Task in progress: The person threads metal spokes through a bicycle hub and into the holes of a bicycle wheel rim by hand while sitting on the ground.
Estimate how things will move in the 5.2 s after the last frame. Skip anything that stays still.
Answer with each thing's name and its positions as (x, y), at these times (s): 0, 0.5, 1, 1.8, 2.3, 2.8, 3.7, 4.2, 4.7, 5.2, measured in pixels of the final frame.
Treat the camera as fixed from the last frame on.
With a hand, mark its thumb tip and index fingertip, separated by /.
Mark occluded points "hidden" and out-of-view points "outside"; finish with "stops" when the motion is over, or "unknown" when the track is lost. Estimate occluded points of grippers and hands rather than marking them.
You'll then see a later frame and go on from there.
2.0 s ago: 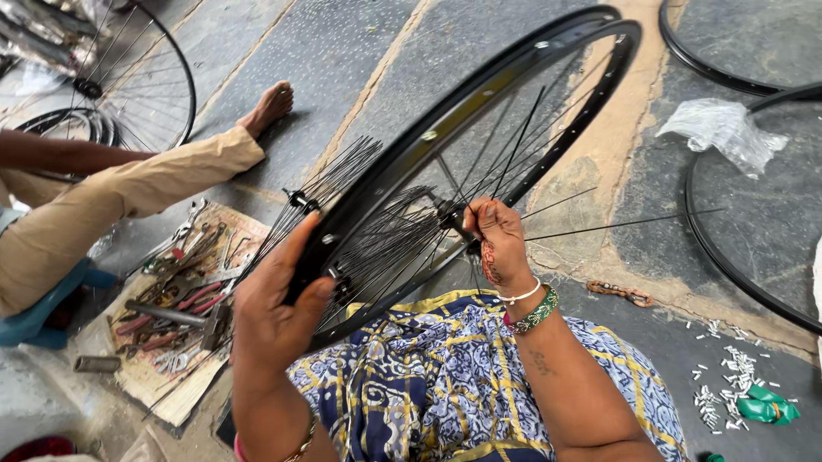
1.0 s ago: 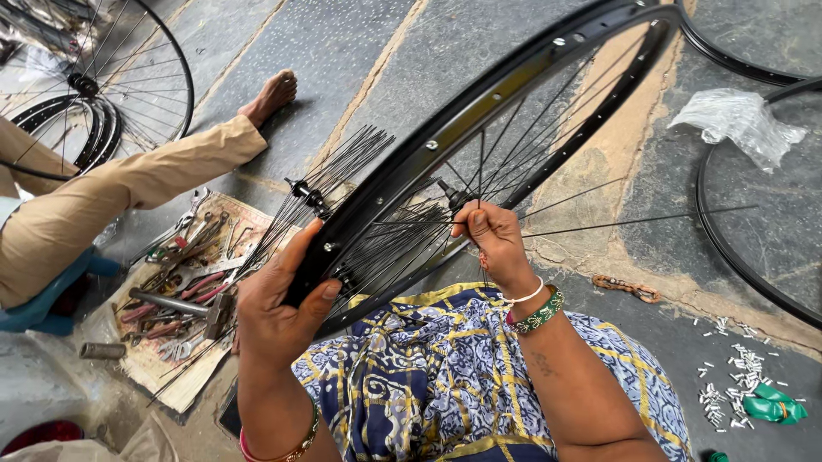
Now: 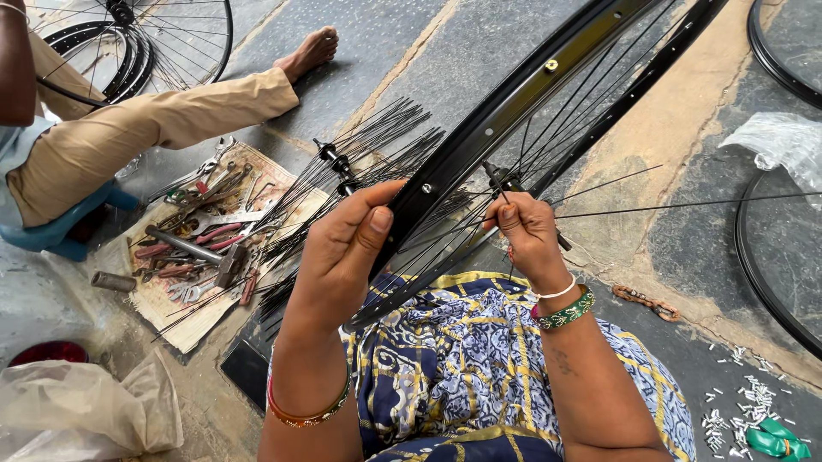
black spoked bicycle wheel: (514, 148) (518, 151) (516, 156) (492, 167) (501, 151) (449, 167) (421, 165) (424, 165) (391, 166) (393, 176)
left hand: (385, 211)/(403, 190) (396, 217)/(415, 198) (408, 225)/(431, 213) (398, 204)/(424, 192) (367, 256)/(386, 237) (336, 304)/(353, 275) (366, 261)/(396, 228) (360, 272)/(385, 224) (362, 269)/(378, 221) (344, 270)/(346, 228)
right hand: (501, 204)/(487, 218) (503, 200)/(488, 216) (507, 202)/(496, 217) (475, 222)/(475, 230) (500, 212)/(483, 221) (462, 221)/(454, 229) (443, 214)/(444, 221) (442, 206)/(435, 205) (439, 222)/(449, 186) (695, 348)/(727, 340)

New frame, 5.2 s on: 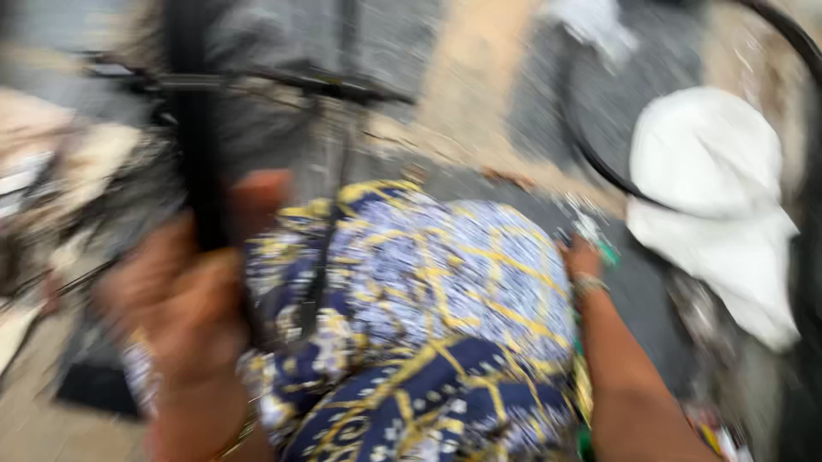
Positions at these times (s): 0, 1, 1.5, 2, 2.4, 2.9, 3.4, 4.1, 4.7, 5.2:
black spoked bicycle wheel: (276, 115) (306, 107) (266, 123) (216, 139) (204, 140) (212, 154) (253, 128) (273, 135) (259, 135) (272, 102)
left hand: (238, 266)/(221, 205) (181, 303)/(167, 259) (260, 270)/(271, 202) (295, 251)/(302, 188) (294, 241)/(296, 175) (298, 247)/(316, 214) (313, 254)/(331, 235) (298, 259)/(305, 249) (252, 238)/(207, 199) (263, 250)/(242, 233)
right hand: (554, 237)/(571, 224) (566, 216)/(572, 220) (540, 182)/(514, 169) (223, 259)/(160, 261) (161, 243)/(88, 187) (179, 264)/(93, 228) (227, 288)/(130, 229) (226, 292)/(240, 276) (287, 220)/(257, 207) (273, 229)/(282, 225)

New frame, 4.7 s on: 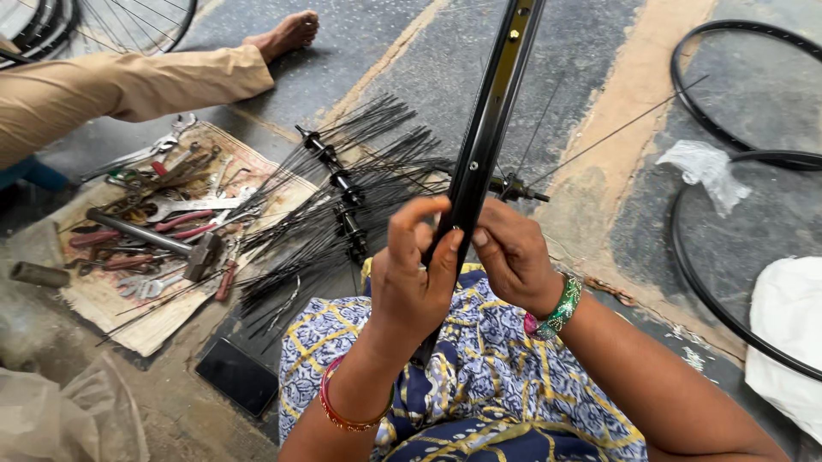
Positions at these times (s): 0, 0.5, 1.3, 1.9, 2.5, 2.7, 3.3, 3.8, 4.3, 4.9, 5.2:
black spoked bicycle wheel: (478, 169) (494, 152) (496, 150) (503, 159) (498, 164) (497, 166) (519, 164) (497, 173) (474, 175) stops
left hand: (454, 231)/(437, 200) (465, 238)/(463, 223) (465, 241)/(460, 225) (467, 246)/(469, 230) (438, 237)/(450, 214) (435, 238)/(447, 213) (444, 242)/(456, 219) (426, 250)/(382, 207) (405, 308)/(411, 288) (426, 280)/(443, 257) (424, 275)/(443, 246)
right hand: (473, 226)/(455, 214) (460, 230)/(473, 227) (453, 225)/(467, 226) (466, 232)/(473, 217) (468, 231)/(461, 197) (461, 234)/(445, 213) (465, 219)/(482, 206) (454, 221)/(448, 208) (453, 207)/(459, 200) (477, 160)/(489, 154) (475, 150)/(463, 137)

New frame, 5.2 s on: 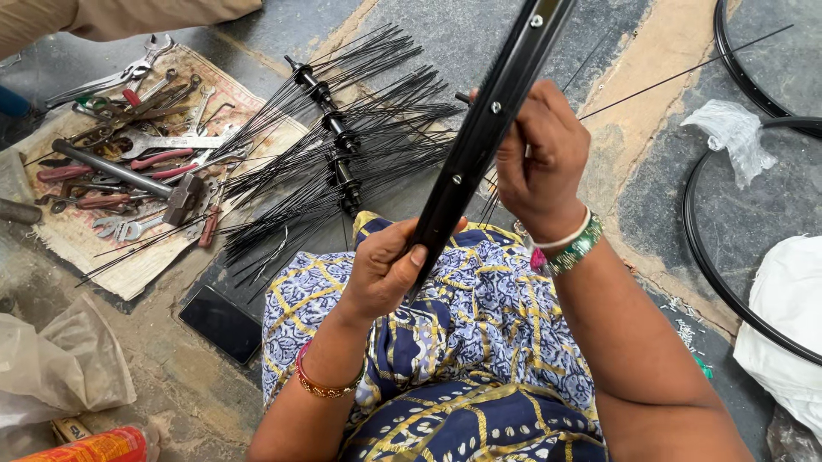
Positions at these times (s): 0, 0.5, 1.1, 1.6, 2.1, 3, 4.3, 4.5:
black spoked bicycle wheel: (485, 135) (449, 139) (467, 136) (495, 141) (501, 141) (481, 133) (494, 146) (474, 141)
left hand: (425, 249)/(448, 218) (390, 260)/(398, 243) (349, 244)/(349, 208) (416, 272)/(433, 240) (475, 230)/(491, 192) (476, 232)/(493, 192) (447, 242)/(452, 215) (446, 222)/(451, 211)
right hand: (493, 110)/(479, 93) (478, 149)/(494, 125) (642, 305)/(642, 295) (653, 266)/(655, 266) (522, 242)/(483, 226) (481, 218)/(416, 171) (422, 241)/(418, 204) (504, 219)/(482, 199)

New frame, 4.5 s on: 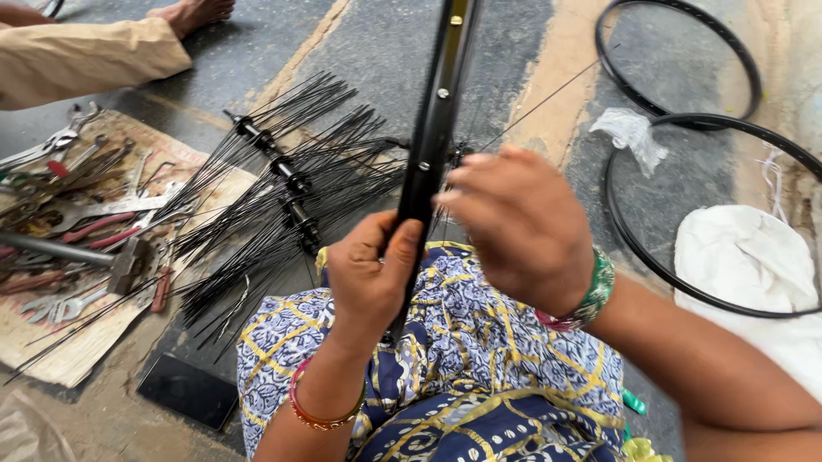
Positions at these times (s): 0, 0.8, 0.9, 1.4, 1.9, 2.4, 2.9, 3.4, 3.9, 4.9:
black spoked bicycle wheel: (428, 151) (452, 127) (450, 127) (450, 127) (453, 126) (456, 129) (459, 133) (464, 132) (465, 132) (434, 125)
left hand: (415, 226)/(417, 216) (411, 226)/(411, 218) (411, 228)/(409, 217) (410, 226)/(414, 210) (414, 233)/(415, 216) (415, 236)/(410, 222) (412, 240)/(407, 225) (408, 238)/(408, 224) (410, 238)/(402, 230) (387, 254)/(342, 216)
right hand: (468, 210)/(447, 195) (418, 222)/(419, 205) (423, 213)/(424, 204) (423, 219)/(405, 197) (425, 227)/(403, 205) (416, 216)/(423, 202) (422, 220)/(421, 212) (424, 234)/(416, 207) (416, 211)/(431, 206) (409, 169)/(434, 127)

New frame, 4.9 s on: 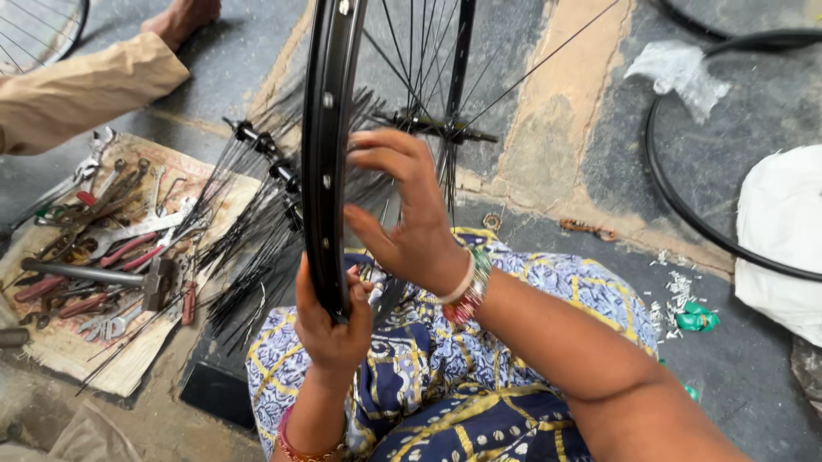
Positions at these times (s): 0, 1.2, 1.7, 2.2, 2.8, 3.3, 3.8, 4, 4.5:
black spoked bicycle wheel: (392, 141) (381, 136) (369, 146) (371, 150) (379, 149) (376, 159) (373, 159) (371, 160) (381, 157)
left hand: (358, 286)/(301, 257) (313, 192)/(272, 148) (349, 207)/(334, 200) (357, 210)/(332, 198) (331, 179)/(310, 172) (327, 179)/(304, 172) (335, 178)/(314, 171) (348, 199)/(329, 176) (345, 225)/(352, 178)
right hand: (349, 208)/(364, 164) (429, 159)/(437, 97) (359, 255)/(358, 202) (411, 181)/(420, 168) (409, 239)/(422, 241) (428, 316)/(424, 300) (416, 332)/(396, 341) (417, 211)/(406, 219) (391, 182)/(385, 177)

